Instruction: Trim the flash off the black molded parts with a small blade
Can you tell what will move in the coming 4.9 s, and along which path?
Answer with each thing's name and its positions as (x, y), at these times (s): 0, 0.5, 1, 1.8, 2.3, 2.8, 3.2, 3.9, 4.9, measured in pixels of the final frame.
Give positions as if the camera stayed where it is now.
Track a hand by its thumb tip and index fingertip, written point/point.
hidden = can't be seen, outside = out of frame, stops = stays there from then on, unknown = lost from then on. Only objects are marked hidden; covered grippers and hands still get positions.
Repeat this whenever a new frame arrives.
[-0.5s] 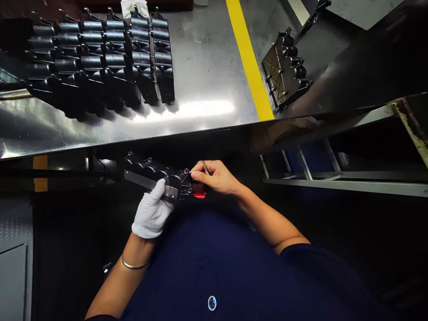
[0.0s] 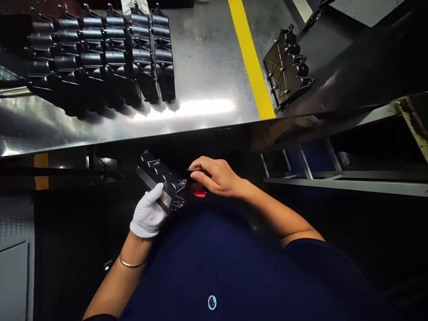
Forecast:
black molded plastic part: (161, 182) (159, 183) (168, 185) (160, 183) (161, 180) (164, 183) (163, 183) (163, 183) (136, 180)
small metal trimming blade: (201, 172) (207, 175) (208, 168) (219, 175) (195, 175) (204, 175) (208, 175) (209, 173) (201, 181)
left hand: (163, 185)/(162, 172) (166, 185)/(164, 177) (165, 185)/(168, 173) (154, 182)/(157, 170) (159, 184)/(161, 166) (158, 183)/(158, 166) (160, 185)/(164, 168) (161, 186)/(167, 167) (162, 183)/(146, 168)
right hand: (190, 176)/(192, 173) (184, 201)/(203, 188) (193, 175)/(197, 177) (201, 186)/(216, 190) (183, 171)/(183, 179) (192, 177)/(189, 181) (192, 179)/(187, 180) (194, 179)/(191, 180) (189, 182)/(191, 191)

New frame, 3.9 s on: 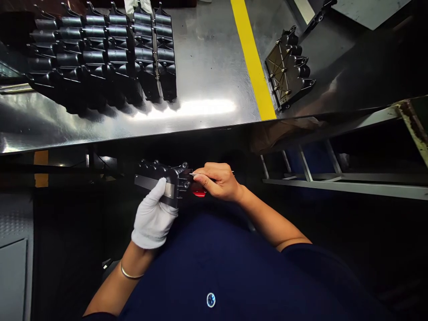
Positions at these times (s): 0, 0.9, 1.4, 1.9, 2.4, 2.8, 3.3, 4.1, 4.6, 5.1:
black molded plastic part: (164, 182) (136, 179) (145, 180) (153, 182) (138, 181) (158, 181) (162, 182) (175, 185) (171, 178) (177, 206)
small metal trimming blade: (210, 173) (202, 180) (202, 182) (208, 164) (215, 179) (224, 177) (221, 172) (212, 182) (200, 171) (205, 182)
left hand: (162, 185)/(167, 166) (162, 182)/(147, 166) unknown
right hand: (195, 178)/(192, 180) (190, 182)/(191, 190) (190, 183)/(193, 194) (196, 167)/(196, 164) (190, 176)/(193, 182) (201, 204)/(214, 200) (194, 191)/(210, 188) (195, 205)/(182, 189) (188, 175)/(183, 165) (195, 189)/(183, 182)

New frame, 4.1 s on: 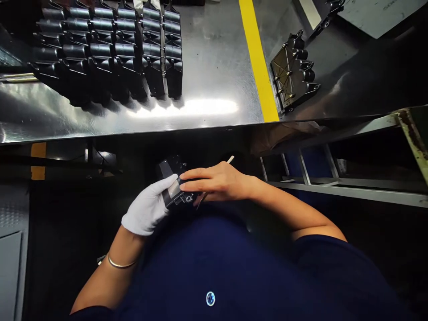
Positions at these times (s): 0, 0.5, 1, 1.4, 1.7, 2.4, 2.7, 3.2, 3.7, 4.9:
black molded plastic part: (177, 182) (175, 176) (179, 204) (181, 205) (181, 205) (184, 199) (181, 199) (181, 198) (188, 207) (182, 191)
small metal trimming blade: (215, 181) (202, 170) (207, 181) (208, 184) (208, 185) (210, 185) (213, 185) (211, 184) (214, 194) (215, 179)
left hand: (174, 176)/(182, 177) (165, 170)/(168, 173) (176, 181)/(177, 186) (178, 182)/(179, 188) (178, 182)/(178, 189) (173, 183)/(175, 188) (172, 180)/(172, 187) (173, 180)/(171, 187) (179, 186)/(177, 194) (171, 170)/(170, 187)
right hand: (196, 203)/(184, 186) (191, 172)/(185, 163) (197, 187)/(185, 179) (198, 191)/(186, 182) (198, 189)/(185, 185) (194, 182)/(194, 191) (195, 187)/(195, 195) (195, 187)/(196, 195) (200, 201)/(210, 211) (187, 197)/(205, 188)

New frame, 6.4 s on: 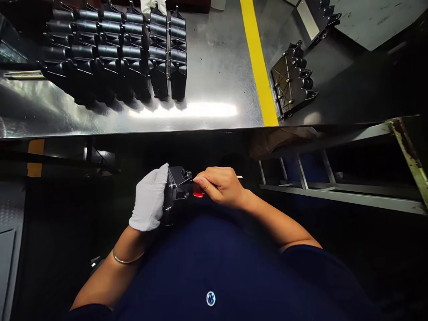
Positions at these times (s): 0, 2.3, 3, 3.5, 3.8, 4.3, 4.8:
black molded plastic part: (176, 191) (194, 49) stops
black molded plastic part: (293, 81) (310, 74) (201, 153) stops
small metal trimming blade: (213, 178) hidden (247, 128) (245, 126) (244, 126) (246, 140) (247, 141)
right hand: (196, 181)/(196, 187) (300, 96)/(305, 89) (225, 116)/(223, 118) (217, 118)/(220, 126) (215, 118)/(220, 127) (219, 137)/(221, 143) (220, 137)/(222, 145)

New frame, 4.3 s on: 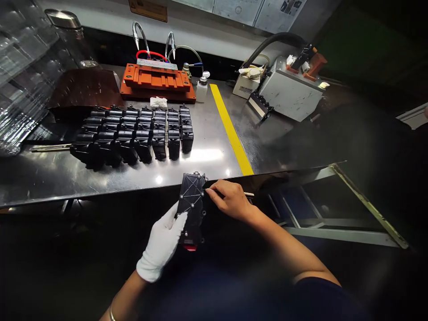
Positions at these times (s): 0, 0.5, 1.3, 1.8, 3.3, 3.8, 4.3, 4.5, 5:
black molded plastic part: (191, 209) (191, 208) (191, 208) (191, 209) hidden hidden (151, 214) (144, 210) (112, 245)
small metal trimming blade: (229, 192) (230, 193) (232, 194) (231, 200) (204, 210) (189, 216) (210, 216) (193, 215) (182, 222)
right hand: (207, 190)/(209, 194) (208, 191)/(210, 196) (209, 191)/(211, 195) (209, 196)/(211, 201) (202, 208)/(196, 207) (186, 216)/(183, 218) (186, 227)/(186, 207) (179, 221)/(183, 205) (178, 223)/(176, 225)

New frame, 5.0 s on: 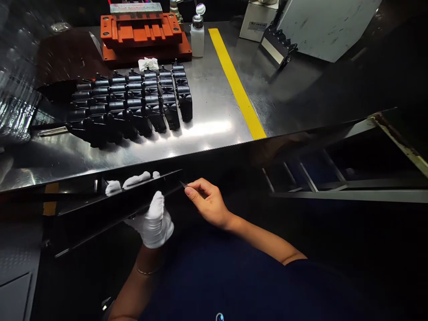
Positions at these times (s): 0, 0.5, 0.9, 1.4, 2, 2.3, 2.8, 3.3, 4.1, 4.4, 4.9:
black molded plastic part: (120, 210) (81, 223) (114, 197) (156, 187) (175, 197) (184, 218) (179, 223) (181, 219) (185, 222) (184, 194) (187, 201)
small metal trimming blade: (189, 189) (201, 183) (196, 194) (210, 203) (205, 180) (211, 162) (225, 169) (211, 168) (218, 180) (226, 177) (227, 184)
left hand: (161, 188)/(120, 180) (120, 198)/(78, 190) (145, 190)/(124, 182) (155, 181)/(157, 181) (179, 194)/(177, 184) (186, 212)/(189, 193) (178, 219)/(191, 209) (182, 205)/(196, 203) (190, 204)/(197, 196) (190, 207)/(169, 184) (194, 215)/(179, 191)
right hand: (184, 190)/(184, 192) (198, 183)/(197, 189) (188, 196)/(184, 194) (197, 215)/(194, 212) (192, 187)/(189, 186) (199, 164)/(198, 164) (211, 189)/(208, 186) (204, 167)/(200, 171) (202, 179)/(202, 187) (201, 194)/(209, 184) (203, 211)/(220, 196)

